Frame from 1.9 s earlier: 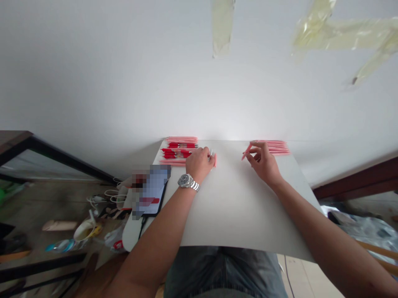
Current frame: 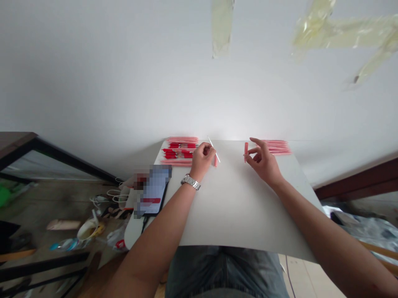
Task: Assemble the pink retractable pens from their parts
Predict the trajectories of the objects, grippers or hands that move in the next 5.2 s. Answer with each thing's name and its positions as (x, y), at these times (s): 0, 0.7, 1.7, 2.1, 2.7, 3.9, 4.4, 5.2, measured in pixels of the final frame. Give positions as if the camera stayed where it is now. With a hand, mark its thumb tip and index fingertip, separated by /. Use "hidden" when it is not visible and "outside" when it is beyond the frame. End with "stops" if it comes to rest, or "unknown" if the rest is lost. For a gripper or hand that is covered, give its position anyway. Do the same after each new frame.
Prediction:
pink pen rear barrel: (246, 151) (243, 154) (241, 155) (239, 156) (238, 157) stops
white ink refill: (215, 151) (215, 149) (217, 146) (217, 145) (220, 147) (226, 152) stops
left hand: (213, 150)/(212, 152) (216, 146)/(211, 148) (218, 145)/(215, 146) (217, 145)/(215, 146) (220, 147)/(218, 147) (228, 154)/(227, 155) (230, 156)/(230, 155) (223, 149)/(222, 149)
right hand: (246, 156)/(251, 141) (243, 159)/(247, 148) (242, 159)/(243, 157) (242, 160)/(240, 158) stops

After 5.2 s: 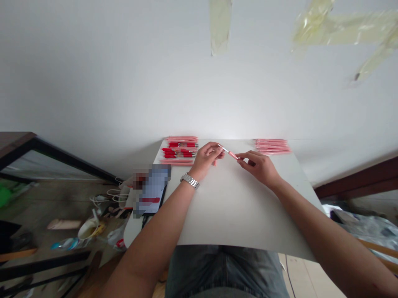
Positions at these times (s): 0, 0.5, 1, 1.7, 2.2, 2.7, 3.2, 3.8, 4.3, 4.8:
left hand: (222, 148)/(221, 148) (223, 149)/(222, 149) (223, 149)/(222, 149) (219, 146)/(218, 146) (214, 150)/(215, 148) (214, 154)/(213, 153) (214, 154)/(213, 155) (212, 153)/(211, 155) (211, 149)/(213, 149) (215, 148)/(215, 148)

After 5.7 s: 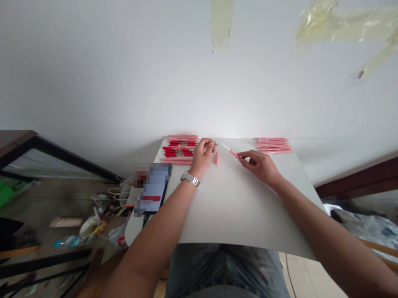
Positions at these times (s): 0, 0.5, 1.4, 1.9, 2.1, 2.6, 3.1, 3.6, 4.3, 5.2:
left hand: (215, 141)/(215, 144) (216, 142)/(216, 144) (219, 145)/(219, 146) (221, 146)/(220, 145) (222, 147)/(221, 144) (223, 148)/(220, 144) (219, 144)/(218, 143) (216, 146)/(216, 146) (218, 153)/(220, 152) (220, 155)/(221, 155)

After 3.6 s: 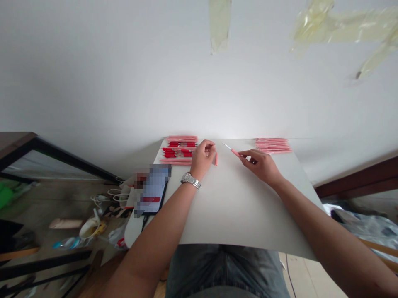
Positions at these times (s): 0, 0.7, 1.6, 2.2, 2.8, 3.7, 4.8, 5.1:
pink pen front barrel: (216, 159) (216, 159) (216, 157) (213, 143) (211, 144) (210, 143) (220, 147) (221, 148)
left hand: (215, 147)/(215, 147) (218, 153)/(219, 152) (220, 156)/(221, 155) (215, 145)/(216, 144) (208, 139)/(207, 142) (208, 138)/(207, 141) (219, 145)/(217, 145) (220, 145)/(218, 146)

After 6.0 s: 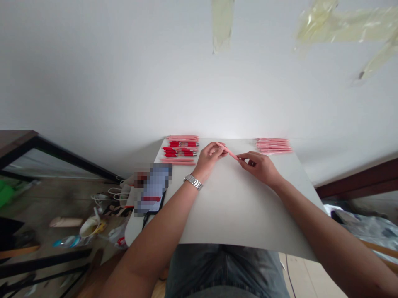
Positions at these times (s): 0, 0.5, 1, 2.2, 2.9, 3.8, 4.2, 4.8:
right hand: (241, 162)/(238, 159) (241, 161)/(238, 159) (242, 160)/(238, 158) (243, 159)/(243, 153) stops

